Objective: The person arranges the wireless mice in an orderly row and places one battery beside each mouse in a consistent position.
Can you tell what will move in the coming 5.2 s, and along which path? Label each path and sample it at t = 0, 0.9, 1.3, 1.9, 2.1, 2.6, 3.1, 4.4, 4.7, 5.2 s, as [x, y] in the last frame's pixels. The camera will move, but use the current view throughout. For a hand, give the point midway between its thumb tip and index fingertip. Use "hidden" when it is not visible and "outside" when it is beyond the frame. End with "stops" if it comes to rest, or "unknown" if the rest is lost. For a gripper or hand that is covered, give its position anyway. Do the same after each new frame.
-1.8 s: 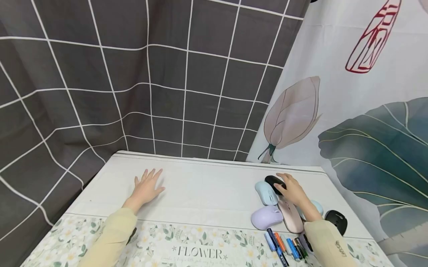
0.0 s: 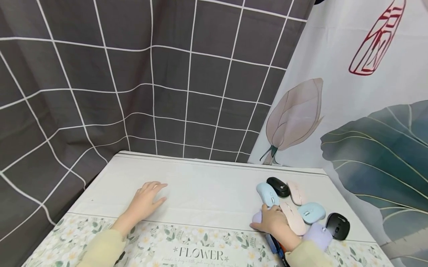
lavender wireless mouse: [263, 218] [262, 219] [258, 216] [216, 198] [201, 195] [172, 187] [159, 186] [159, 187] [164, 186] [164, 186]
left hand: [168, 192] [167, 196] [160, 199] unknown
right hand: [261, 217] [261, 219] [257, 217] [217, 198] [202, 195] [173, 186] [161, 186] [161, 184] [172, 174] [188, 162]

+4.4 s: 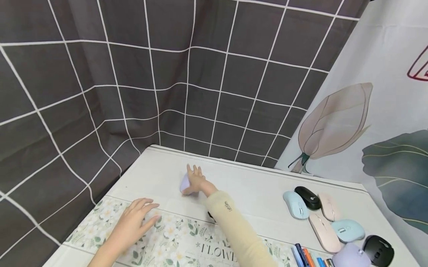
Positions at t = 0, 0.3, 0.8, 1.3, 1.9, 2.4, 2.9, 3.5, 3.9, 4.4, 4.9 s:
light blue wireless mouse: [296, 205] [296, 205] [296, 205] [296, 205] [296, 205] [296, 205] [297, 205] [296, 205] [295, 205] [281, 198] [263, 188]
left hand: [161, 213] [162, 214] [164, 206] [175, 185] [196, 176] [198, 180] [197, 184] stops
right hand: [187, 180] [198, 172] [215, 161] [237, 166] [273, 167] [298, 193] [301, 203] [298, 204] [297, 203] [286, 197] [268, 189]

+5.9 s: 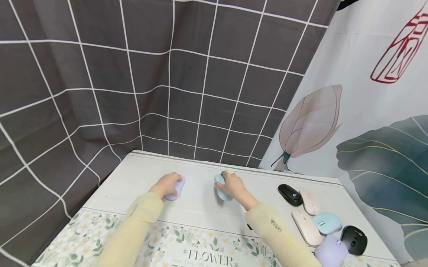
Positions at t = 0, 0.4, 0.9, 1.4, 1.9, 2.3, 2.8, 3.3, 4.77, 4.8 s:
light blue wireless mouse: [223, 188] [216, 191] [206, 190] [205, 190] [204, 191] [204, 192] [206, 192] [206, 192] [210, 193] [211, 193]
left hand: [182, 189] [181, 189] [182, 189] [182, 190] [182, 190] [182, 189] [182, 189] [182, 190] [218, 191] [218, 191]
right hand: [221, 179] [215, 182] [208, 183] [206, 183] [205, 182] [205, 181] [205, 173] [226, 181] [301, 182] [301, 182]

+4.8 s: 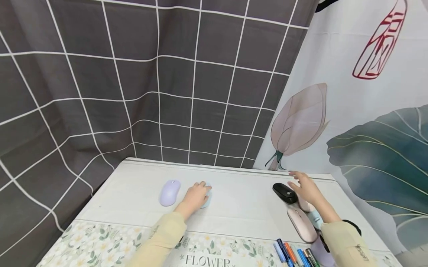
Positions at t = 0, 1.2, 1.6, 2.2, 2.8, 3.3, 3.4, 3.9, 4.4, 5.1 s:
glossy black wireless mouse: [285, 193] [284, 192] [284, 193] [283, 192] [281, 191] [258, 188] [253, 188] [236, 193] [229, 196] [229, 197]
right hand: [293, 179] [284, 191] [282, 191] [281, 190] [279, 185] [257, 181] [253, 181] [234, 187] [227, 190] [226, 192]

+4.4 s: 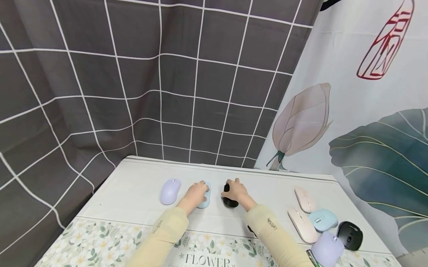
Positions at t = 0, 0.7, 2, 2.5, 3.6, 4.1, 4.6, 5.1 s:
pale pink wireless mouse: [303, 225] [303, 225] [303, 225] hidden hidden hidden hidden [271, 206]
left hand: [210, 196] [210, 196] [210, 196] [211, 195] [236, 203] stops
right hand: [228, 189] [227, 192] [232, 189] [254, 186] unknown

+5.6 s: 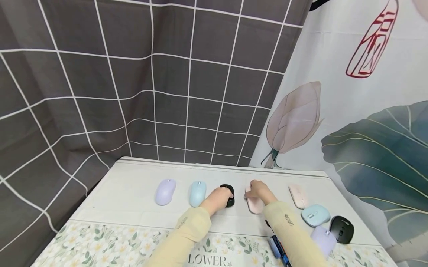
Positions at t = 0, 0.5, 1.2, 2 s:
right hand: [252, 193] [251, 191] [252, 191] [250, 184]

